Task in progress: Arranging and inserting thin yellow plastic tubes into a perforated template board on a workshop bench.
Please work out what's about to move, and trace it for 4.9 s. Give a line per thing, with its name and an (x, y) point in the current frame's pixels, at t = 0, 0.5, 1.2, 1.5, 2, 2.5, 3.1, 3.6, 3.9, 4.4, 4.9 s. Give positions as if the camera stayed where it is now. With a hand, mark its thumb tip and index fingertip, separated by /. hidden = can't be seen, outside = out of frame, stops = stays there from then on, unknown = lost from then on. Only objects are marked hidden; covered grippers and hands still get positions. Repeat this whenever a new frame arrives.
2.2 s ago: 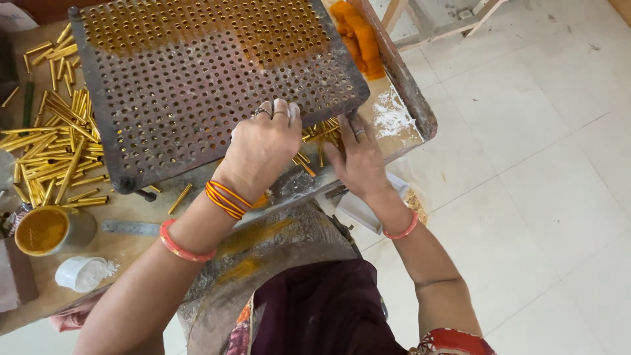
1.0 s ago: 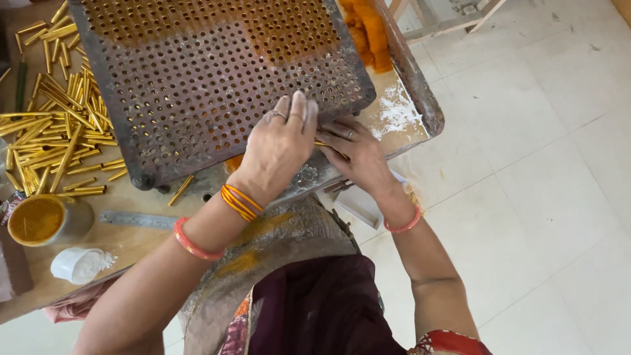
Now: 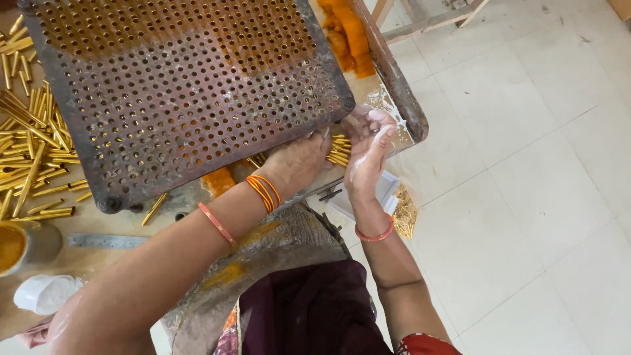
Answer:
bundle of thin yellow tubes: (338, 150) (340, 146) (338, 146) (337, 150) (337, 161) (170, 84) (182, 66) (102, 11) (129, 17) (129, 26) (134, 31)
thin yellow tube: hidden hidden hidden hidden hidden hidden (213, 64) (211, 15) hidden hidden hidden
thin yellow tube: hidden hidden hidden hidden hidden hidden hidden hidden hidden (209, 11) (211, 29)
left hand: (328, 162)/(324, 131) (322, 156)/(328, 133) (321, 144)/(324, 125) (321, 150)/(321, 139) (316, 161)/(322, 144) (191, 96)/(191, 105) (192, 78)/(192, 79) (112, 15)/(114, 31) (137, 24)/(137, 30) (142, 37)/(146, 47) (144, 38)/(147, 47)
right hand: (392, 133)/(372, 116) (391, 144)/(369, 126) (378, 144)/(372, 116) (372, 123)/(382, 117) (341, 109)/(364, 82) (348, 119)/(371, 81) (221, 63)/(216, 46) (223, 6)/outside (196, 13)/(208, 4) (223, 8)/outside (217, 10)/(222, 1)

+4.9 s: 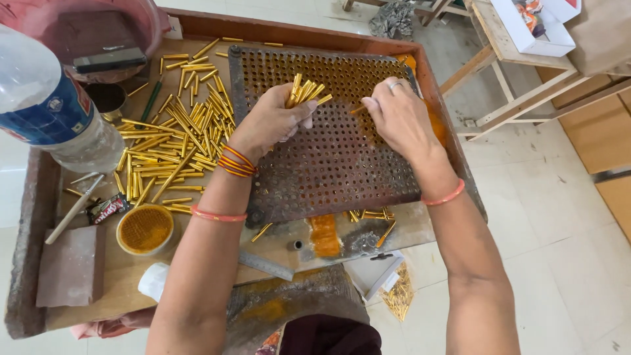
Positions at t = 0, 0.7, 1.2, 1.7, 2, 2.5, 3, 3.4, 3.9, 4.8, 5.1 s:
thin yellow tube: hidden hidden (333, 116) (367, 118) hidden hidden hidden hidden hidden hidden hidden
thin yellow tube: hidden hidden hidden hidden hidden hidden (321, 103) (361, 104) hidden hidden hidden
thin yellow tube: hidden hidden hidden hidden hidden hidden hidden hidden (319, 102) (359, 109) hidden
left hand: (315, 103)/(311, 108) (313, 101)/(307, 108) (323, 115)/(317, 117) (313, 104)/(308, 111) (318, 109)/(312, 114) (311, 103)/(307, 111) (312, 103)/(307, 110) (308, 101)/(306, 107) (310, 102)/(306, 109) stops
right hand: (369, 99)/(378, 95) (380, 110)/(383, 101) (336, 122)/(338, 104) (378, 116)/(379, 106) (350, 121)/(370, 116) (366, 95)/(369, 88) (338, 101)/(353, 95) (370, 99)/(371, 92) (340, 104)/(361, 99) (370, 106)/(371, 97) (339, 109)/(360, 104)

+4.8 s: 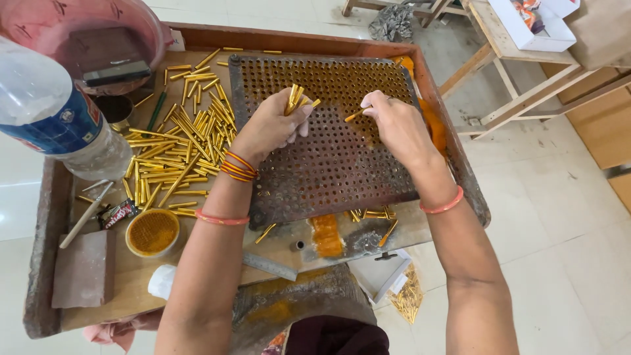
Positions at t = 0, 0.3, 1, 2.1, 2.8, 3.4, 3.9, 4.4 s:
thin yellow tube: hidden (318, 107) (357, 119) hidden hidden hidden hidden hidden
thin yellow tube: hidden hidden hidden (310, 101) (349, 106) hidden hidden hidden
thin yellow tube: hidden hidden hidden hidden (310, 103) (333, 103) (347, 110) hidden
right hand: (369, 111)/(370, 102) (337, 115)/(358, 109) (370, 115)/(372, 105) (335, 99)/(348, 96) (357, 103)/(360, 95) (345, 107)/(341, 99) (354, 107)/(357, 98) (332, 111)/(347, 106)

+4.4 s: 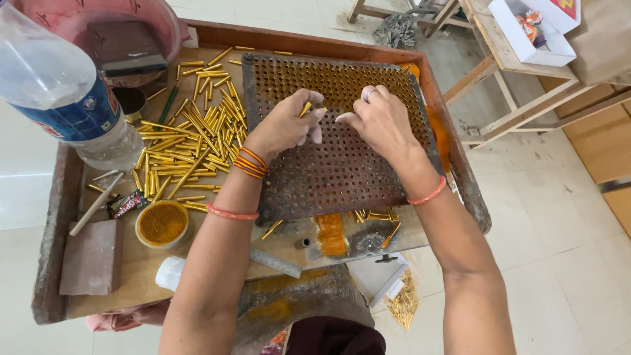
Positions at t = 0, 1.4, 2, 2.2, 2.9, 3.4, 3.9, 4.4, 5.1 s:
bundle of thin yellow tubes: (305, 110) (281, 147) hidden hidden hidden hidden hidden hidden hidden
thin yellow tube: hidden hidden (301, 141) (303, 139) (300, 134) (302, 134) (323, 111) (380, 127) hidden
left hand: (324, 111)/(323, 104) (325, 118)/(323, 101) (318, 109)/(325, 82) (319, 106)/(324, 77) (312, 101)/(313, 63) (313, 100)/(313, 64) (311, 90)/(317, 61) (306, 82)/(312, 63) (331, 97)/(336, 84)
right hand: (345, 115)/(360, 110) (369, 117)/(366, 110) (345, 128)/(360, 122) (314, 128)/(326, 117) (381, 121)/(378, 109) (364, 120)/(375, 115) (324, 123)/(331, 82) (391, 125)/(393, 118) (390, 157)/(391, 143)

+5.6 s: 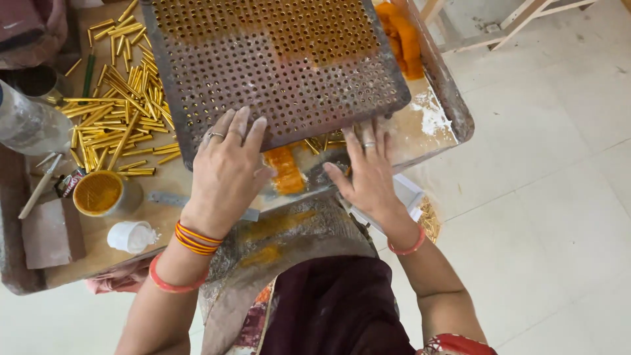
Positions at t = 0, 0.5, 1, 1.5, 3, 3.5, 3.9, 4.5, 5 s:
perforated metal template board: (276, 57) (277, 45) (282, 34) (278, 30) (274, 33) (269, 30) (266, 28) (252, 28) (252, 28)
handful of orange-tipped yellow tubes: (323, 143) (323, 143) (318, 131) (318, 118) (362, 115) (351, 128) (341, 144) (146, 44) (115, 44)
left hand: (272, 171)/(264, 120) (243, 141)/(252, 113) (244, 118)/(254, 99) (241, 120)/(251, 100) (241, 121)/(254, 97) (240, 116)/(251, 97) (238, 120)/(247, 97) (235, 140)/(237, 111) (205, 133)/(206, 106)
right hand: (326, 164)/(346, 125) (312, 143)/(316, 112) (302, 137)/(308, 88) (306, 125)/(308, 81) (339, 114)/(333, 98) (339, 134)/(320, 130) (337, 155)/(325, 150) (236, 80)/(204, 71) (211, 56)/(186, 41)

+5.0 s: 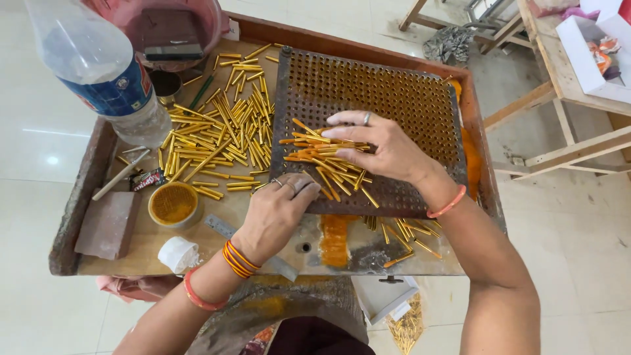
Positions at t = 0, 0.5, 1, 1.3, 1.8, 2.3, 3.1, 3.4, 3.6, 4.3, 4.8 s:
handful of orange-tipped yellow tubes: (325, 158) (330, 144) stops
thin yellow tube: hidden hidden (321, 87) (298, 77) hidden hidden hidden hidden hidden hidden hidden
thin yellow tube: hidden hidden hidden hidden (272, 69) (309, 80) hidden hidden hidden hidden hidden
thin yellow tube: hidden hidden hidden hidden hidden hidden hidden hidden (352, 120) (378, 107) hidden
thin yellow tube: hidden hidden hidden hidden hidden hidden hidden (338, 110) (354, 104) (355, 105) (365, 101)
left hand: (305, 206)/(317, 186) (312, 192)/(320, 174) (318, 194)/(313, 191) (321, 183)/(320, 177) (281, 81)/(277, 79) (302, 143)/(297, 129) (314, 150)/(323, 127) (328, 119)/(336, 105) (341, 112)/(351, 97) (339, 109)/(350, 98) (347, 103)/(358, 83)
right hand: (340, 152)/(328, 135) (333, 114)/(330, 111) (330, 87)/(324, 78) (307, 70)/(308, 60) (296, 77)/(302, 67) (317, 76)/(315, 68) (297, 91)/(317, 83) (344, 125)/(345, 121) (361, 125)/(364, 118) (389, 103)/(393, 94) (371, 108)/(388, 98)

